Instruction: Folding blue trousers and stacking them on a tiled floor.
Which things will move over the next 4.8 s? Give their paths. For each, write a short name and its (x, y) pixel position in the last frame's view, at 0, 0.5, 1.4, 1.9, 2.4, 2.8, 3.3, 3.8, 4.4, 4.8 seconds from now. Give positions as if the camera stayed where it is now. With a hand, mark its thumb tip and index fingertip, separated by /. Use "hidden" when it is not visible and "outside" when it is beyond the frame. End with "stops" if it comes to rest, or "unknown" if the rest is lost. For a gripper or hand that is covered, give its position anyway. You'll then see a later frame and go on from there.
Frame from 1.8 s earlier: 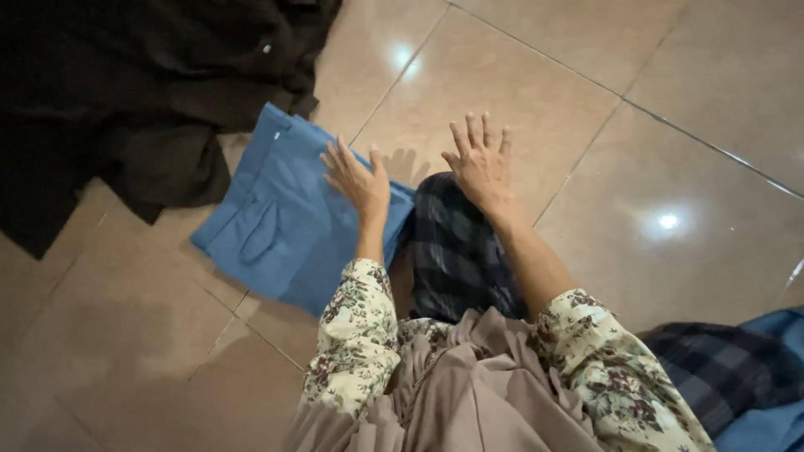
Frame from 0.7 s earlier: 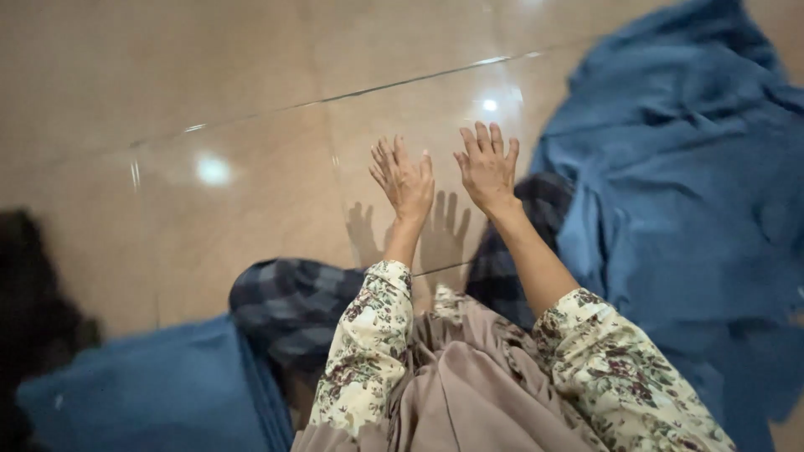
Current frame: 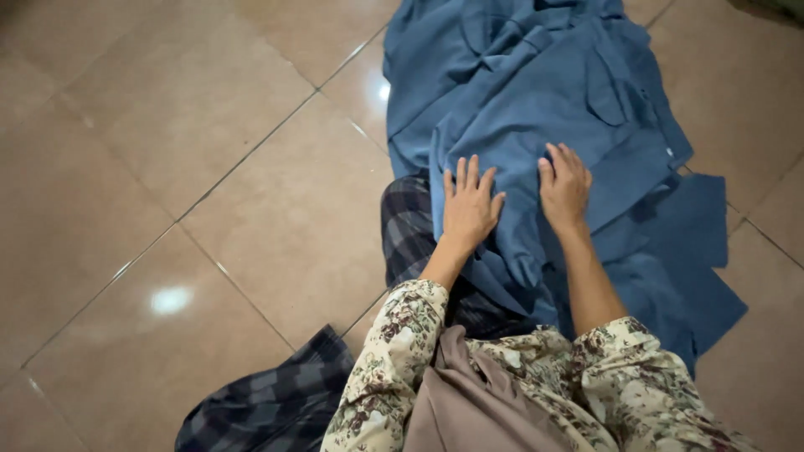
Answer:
blue trousers: (559, 132) (555, 154) (504, 161) (500, 164) (495, 166) (470, 185) (439, 189) (381, 210) (325, 257) (323, 253)
left hand: (502, 197)/(491, 169) (502, 203)/(494, 180) (422, 155)/(417, 171) (409, 154)/(408, 165) (364, 166)/(375, 170) (249, 228)/(291, 219) (220, 241)/(230, 248) (154, 324)/(169, 334) (131, 415)/(178, 404) (204, 337)/(226, 338)
right hand: (543, 161)/(549, 145) (648, 164)/(671, 175) (427, 196)/(424, 169) (564, 112)/(587, 105) (400, 121)/(411, 103) (305, 256)/(294, 229) (352, 286)/(329, 251) (280, 300)/(256, 284) (212, 356)/(199, 350) (222, 368)/(209, 358)

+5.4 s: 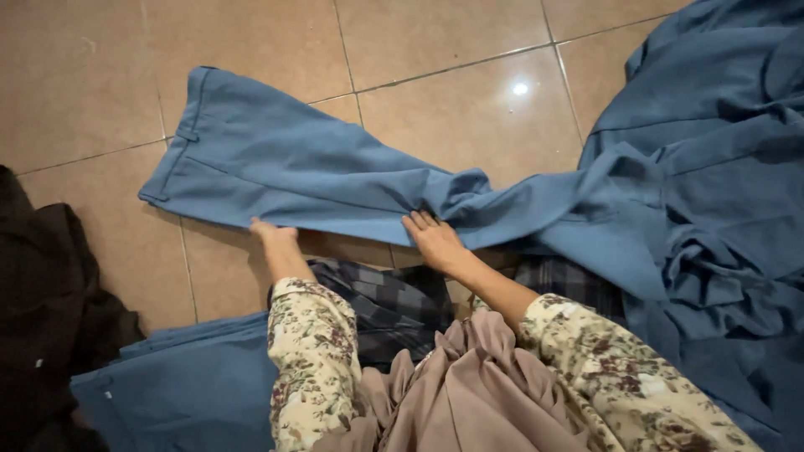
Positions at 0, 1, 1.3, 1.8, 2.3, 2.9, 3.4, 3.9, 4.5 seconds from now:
blue trousers: (402, 191) (376, 177) (359, 176) (361, 176) (352, 178) (337, 132) (329, 155) (344, 156) (351, 147)
left hand: (263, 203)/(278, 209) (344, 175)/(350, 188) (303, 164)/(324, 174) (285, 167)/(310, 177) (243, 173)/(257, 189) (193, 130)/(202, 140) (233, 205)/(231, 225) (295, 218)/(282, 239) (340, 104)/(341, 91)
right hand: (424, 242)/(404, 217) (442, 204)/(414, 195) (510, 162)/(497, 157) (482, 178)/(480, 165) (507, 176)/(518, 171) (532, 67)/(517, 60) (492, 129)/(487, 137) (526, 154)/(520, 158) (519, 115)/(533, 103)

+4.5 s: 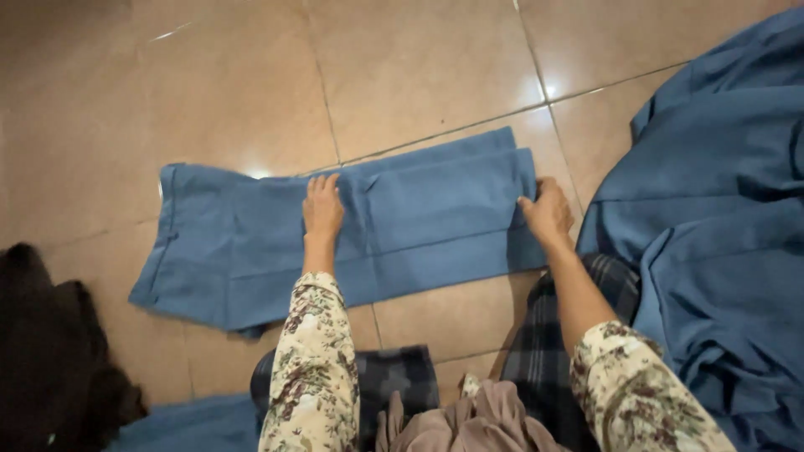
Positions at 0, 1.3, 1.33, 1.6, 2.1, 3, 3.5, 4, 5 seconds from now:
blue trousers: (345, 236) (338, 218) (338, 217) (338, 210) (337, 222) (342, 224) (342, 224) (342, 224) (349, 235)
left hand: (336, 190)/(337, 178) (305, 176)/(298, 170) (306, 176)/(299, 169) (412, 183)/(401, 161) (356, 192)/(341, 171) (327, 234)/(306, 220) (427, 178)/(414, 152) (391, 202)/(366, 179) (392, 249)/(374, 232)
right hand: (523, 201)/(538, 187) (517, 187)/(522, 166) (517, 186)/(523, 165) (494, 183)/(500, 156) (475, 197)/(485, 168) (477, 202)/(488, 173) (475, 202)/(486, 172) (475, 201)/(486, 172) (526, 212)/(552, 199)

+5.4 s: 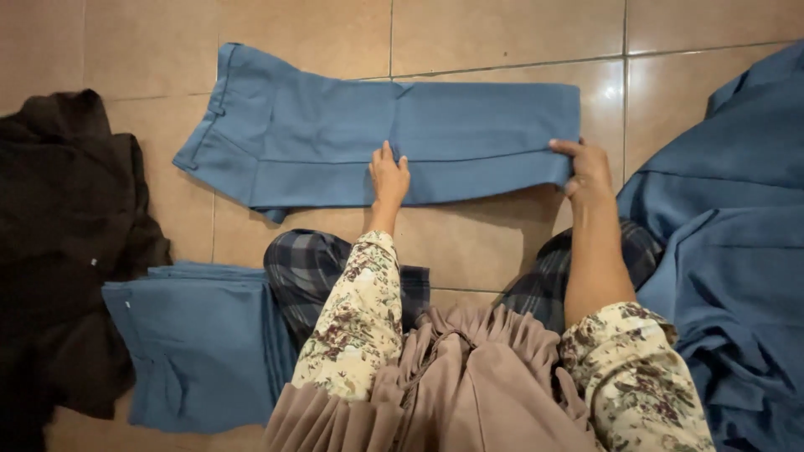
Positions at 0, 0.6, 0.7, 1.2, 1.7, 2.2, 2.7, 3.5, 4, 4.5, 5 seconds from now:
blue trousers: (377, 142) (495, 158) (490, 156) (405, 142) (394, 148) (385, 138) (385, 138) (385, 138) (385, 138) (392, 146) (412, 152)
left hand: (405, 161)/(388, 144) (551, 187)/(544, 166) (558, 191)/(554, 169) (414, 166)/(420, 160) (400, 169)/(389, 160) (387, 174)/(367, 148) (435, 147)/(428, 122) (404, 139)/(394, 115) (409, 144)/(395, 121) (415, 202)/(397, 175) (415, 206)/(410, 188)
right hand: (552, 145)/(576, 132) (736, 161)/(739, 191) (699, 164)/(702, 156) (451, 159)/(472, 120) (466, 163)/(466, 140) (475, 151)/(472, 135) (484, 150)/(489, 125) (540, 106)/(565, 81) (517, 164)/(527, 138) (561, 191)/(581, 170) (597, 167)/(588, 157)

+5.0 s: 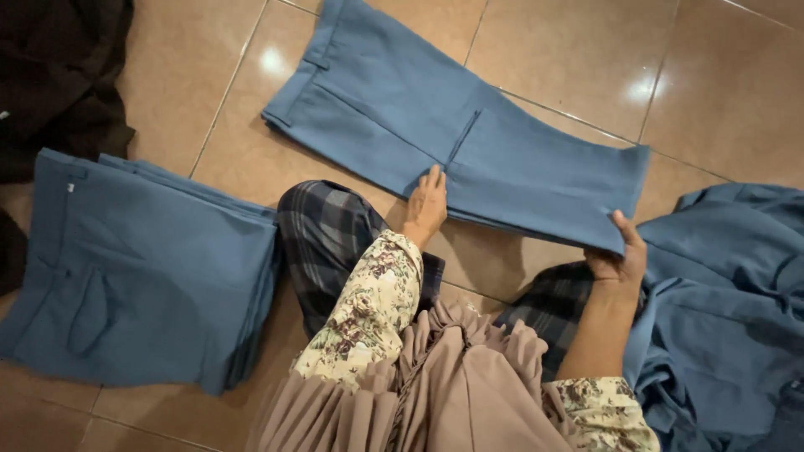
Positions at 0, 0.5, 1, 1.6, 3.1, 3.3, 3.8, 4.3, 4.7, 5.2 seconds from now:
blue trousers: (446, 141) (536, 172) (498, 164) (470, 161) stops
left hand: (442, 192)/(444, 173) (530, 254)/(543, 225) (479, 176)/(484, 175) (398, 127)/(391, 139) (430, 150)/(422, 121) (430, 148)/(422, 119) (429, 151)/(422, 121) (430, 156)/(420, 128) (426, 153)/(418, 124) (418, 164)/(410, 137)
right hand: (621, 216)/(612, 206) (670, 224)/(674, 194) (528, 183)/(545, 159) (385, 169)/(401, 142) (456, 139)/(469, 114) (535, 129)/(554, 111) (477, 126)/(487, 98) (430, 119)/(432, 94) (491, 100)/(507, 73) (496, 203)/(511, 182)

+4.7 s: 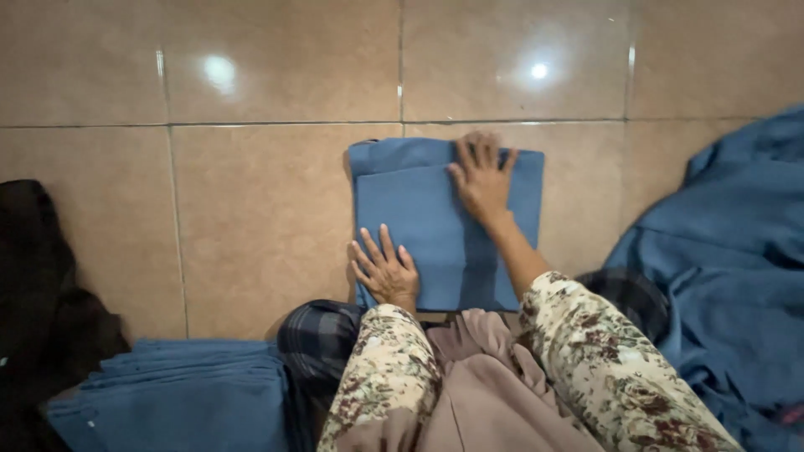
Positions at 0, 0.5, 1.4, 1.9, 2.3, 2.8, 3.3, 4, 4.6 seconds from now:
blue trousers: (446, 223) (446, 223) (433, 240) (406, 273) (432, 232) (440, 228) (445, 246) (445, 251) (435, 250)
left hand: (402, 248)/(384, 226) (398, 259)/(380, 239) (384, 258)/(359, 253) (366, 280)/(349, 280) (432, 250)/(416, 236) (421, 286)/(447, 285) (385, 281)/(355, 281) (392, 255)/(362, 252) (382, 254)/(371, 242)
right hand: (446, 171)/(451, 142) (489, 268)/(495, 243) (453, 312)/(470, 261) (470, 317)/(446, 289) (470, 297)/(466, 281) (482, 270)/(475, 264) (500, 284)/(501, 275) (485, 281)/(505, 263) (478, 268)/(488, 248)

